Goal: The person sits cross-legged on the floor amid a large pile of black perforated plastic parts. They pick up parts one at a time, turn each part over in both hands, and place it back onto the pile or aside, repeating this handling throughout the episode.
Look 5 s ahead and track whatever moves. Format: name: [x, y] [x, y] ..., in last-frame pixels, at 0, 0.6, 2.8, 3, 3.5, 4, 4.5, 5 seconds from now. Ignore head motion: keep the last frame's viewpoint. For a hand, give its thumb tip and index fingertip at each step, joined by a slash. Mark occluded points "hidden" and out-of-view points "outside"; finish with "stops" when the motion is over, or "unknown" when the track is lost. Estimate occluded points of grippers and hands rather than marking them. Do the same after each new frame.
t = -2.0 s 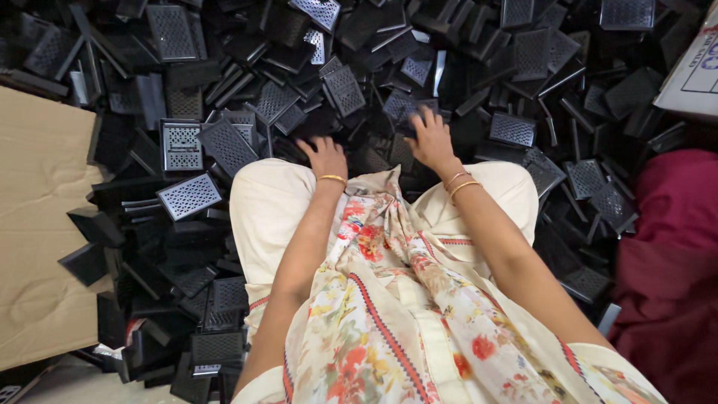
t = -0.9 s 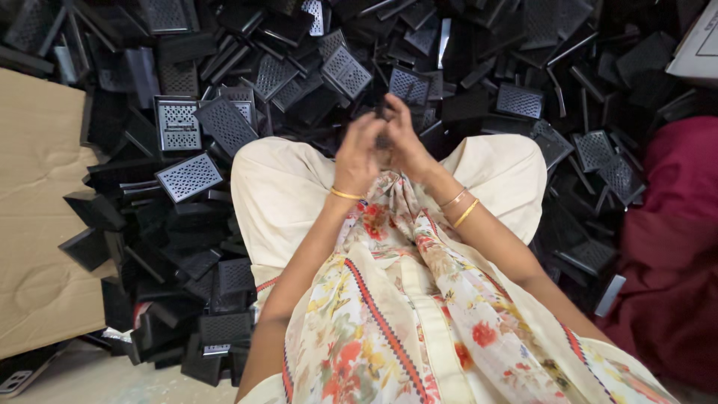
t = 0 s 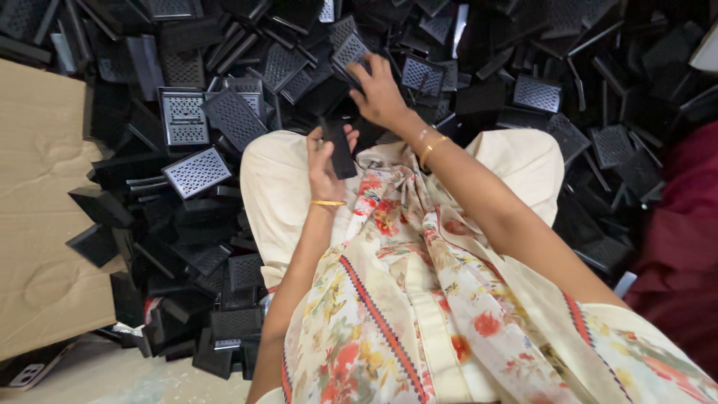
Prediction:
black perforated plastic plate: [340, 151] [336, 154] [3, 342] [31, 284] [266, 193] [301, 192] [300, 186] [378, 170]
black plastic cover: hidden hidden hidden hidden hidden hidden outside [401, 149]
black perforated plastic plate: [422, 75] [422, 75] [422, 75] [422, 75] [424, 64] [431, 28] [420, 72] [420, 72]
left hand: [328, 145]/[326, 127] [332, 141]/[323, 123] outside [65, 269]/[9, 299] [291, 199]/[227, 181] [319, 199]/[277, 172] [309, 190]/[277, 163] [396, 186]/[389, 145]
right hand: [351, 93]/[347, 62] [356, 78]/[364, 33] [396, 130]/[399, 112] [392, 123]/[399, 89] [404, 97]/[416, 72] [389, 69]/[394, 29] [307, 15]/outside [417, 185]/[407, 118]

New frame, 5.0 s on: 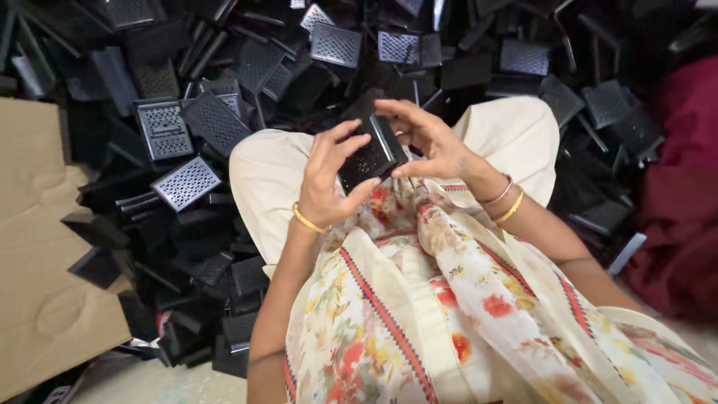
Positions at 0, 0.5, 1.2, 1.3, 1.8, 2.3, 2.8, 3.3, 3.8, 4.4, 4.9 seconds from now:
black perforated plastic plate: [361, 159] [372, 172] [395, 158] [395, 157] [388, 208] stops
black plastic cover: [383, 135] [401, 160] [395, 149] [395, 151] [390, 203] stops
black perforated plastic plate: [335, 45] [335, 45] [335, 45] [335, 45] [329, 46] [332, 27] [285, 44] [286, 77] [282, 89] [387, 133] [390, 147]
black plastic cover: hidden hidden hidden hidden hidden hidden hidden hidden hidden [410, 120] [418, 138]
left hand: [372, 179]/[358, 138] [411, 205]/[413, 165] [398, 179]/[387, 151] [380, 161]/[375, 137] [364, 48]/[366, 38] [353, 62]/[345, 44] [294, 52]/[277, 43] [268, 59]/[273, 46] [289, 85]/[269, 64] [406, 159]/[397, 119] [401, 182]/[399, 140]
right hand: [395, 176]/[377, 106] [429, 200]/[425, 128] [429, 161]/[425, 136] [420, 170]/[415, 147] [383, 121]/[380, 100] [379, 50]/[380, 33] [334, 42]/[325, 28] [341, 3]/outside [349, 19]/outside [407, 162]/[398, 96] [409, 179]/[412, 103]

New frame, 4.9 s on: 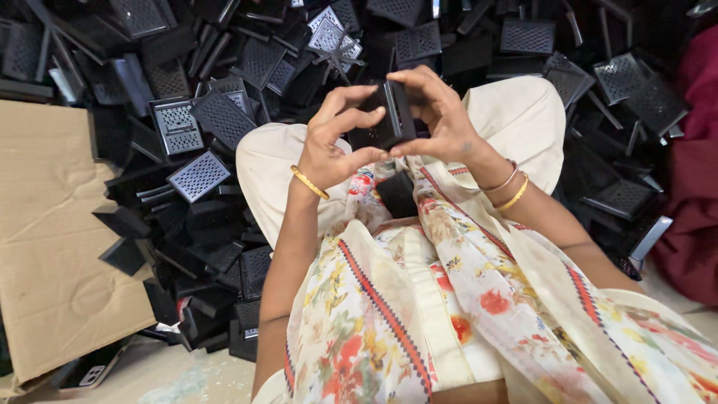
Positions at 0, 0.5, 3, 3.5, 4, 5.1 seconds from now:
black perforated plastic plate: [372, 123] [364, 138] hidden hidden hidden hidden
left hand: [385, 158]/[379, 115] [375, 163]/[373, 125] [367, 137]/[363, 127] [370, 132]/[366, 122] [350, 87]/[348, 80] [365, 111]/[359, 99]
right hand: [393, 155]/[391, 78] [387, 150]/[383, 91] unknown

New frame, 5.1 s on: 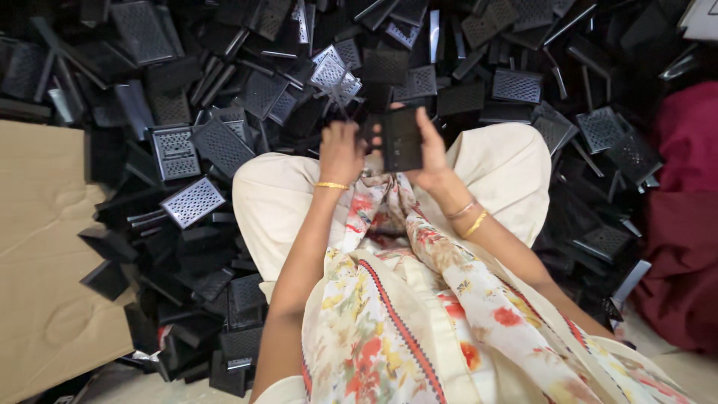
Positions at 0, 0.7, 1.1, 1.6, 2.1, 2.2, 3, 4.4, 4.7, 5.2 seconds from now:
black plastic cover: [401, 139] [436, 155] [431, 166] [419, 149] [423, 164] [425, 169] [430, 163] hidden hidden hidden
black perforated plastic plate: hidden [395, 221] [395, 206] [396, 176] [404, 181] [405, 183] [417, 157] hidden hidden hidden
left hand: [365, 147]/[360, 136] [393, 225]/[393, 207] [387, 206]/[389, 186] [398, 192]/[403, 169] [412, 211]/[398, 167] [412, 213]/[398, 170] [410, 195]/[407, 168] [425, 187]/[428, 173] [425, 197]/[429, 185] [423, 218]/[425, 203]
right hand: [422, 109]/[392, 109] [460, 128]/[432, 123] [452, 140]/[425, 134] [425, 165]/[414, 143] [433, 192]/[423, 141] [435, 197]/[423, 144] [459, 160]/[441, 123] [620, 140]/[631, 104] [549, 295]/[519, 285] outside

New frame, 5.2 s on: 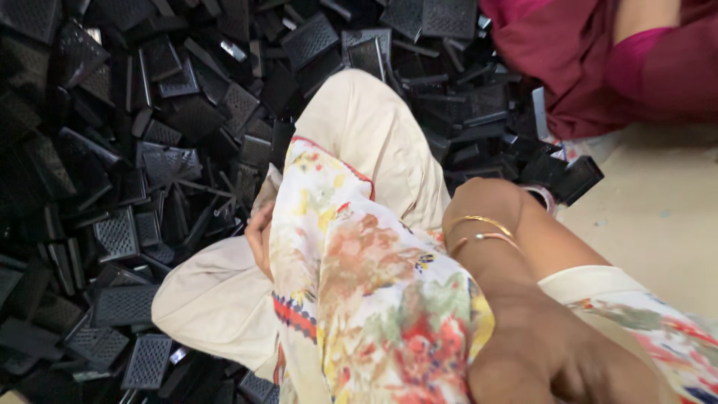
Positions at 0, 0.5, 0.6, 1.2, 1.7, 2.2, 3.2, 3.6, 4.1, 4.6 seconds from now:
black plastic cover: hidden hidden hidden hidden hidden hidden hidden [213, 37] [226, 156] [267, 178]
black perforated plastic plate: hidden hidden hidden hidden hidden hidden [212, 177] [212, 182] [219, 181] [245, 186]
left hand: [304, 218]/[292, 207] [294, 223]/[284, 212] [294, 223]/[283, 213] [295, 227]/[282, 213] [290, 225]/[281, 215] [259, 233]/[248, 225] [208, 189]/[198, 181] [217, 178]/[208, 170] [238, 183]/[213, 166] [268, 204]/[238, 181]
right hand: outside outside outside outside outside [457, 341]/[427, 348] [215, 62]/[218, 40] [219, 56]/[230, 39] [246, 194]/[243, 171] [265, 192]/[239, 149]

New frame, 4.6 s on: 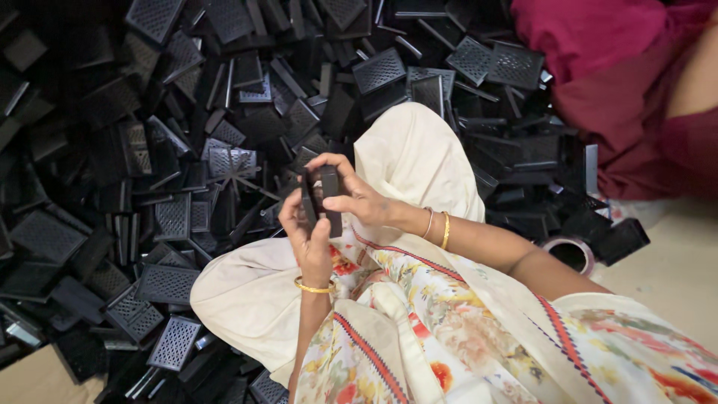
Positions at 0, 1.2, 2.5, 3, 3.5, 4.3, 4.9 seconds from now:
black plastic cover: [331, 196] [347, 197] hidden hidden hidden hidden hidden
black perforated plastic plate: [307, 200] [333, 195] hidden hidden hidden hidden hidden
black plastic cover: hidden hidden hidden hidden hidden [281, 72] [256, 74]
black perforated plastic plate: [255, 89] [255, 89] [255, 89] [255, 89] [255, 89] [255, 89] [231, 116]
left hand: [326, 220]/[301, 194] [356, 218]/[334, 189] [323, 215]/[315, 206] [334, 203]/[326, 192] [329, 213]/[321, 203] [239, 187]/[231, 182] [233, 129]/[219, 120]
right hand: [327, 208]/[311, 165] [355, 202]/[334, 178] unknown

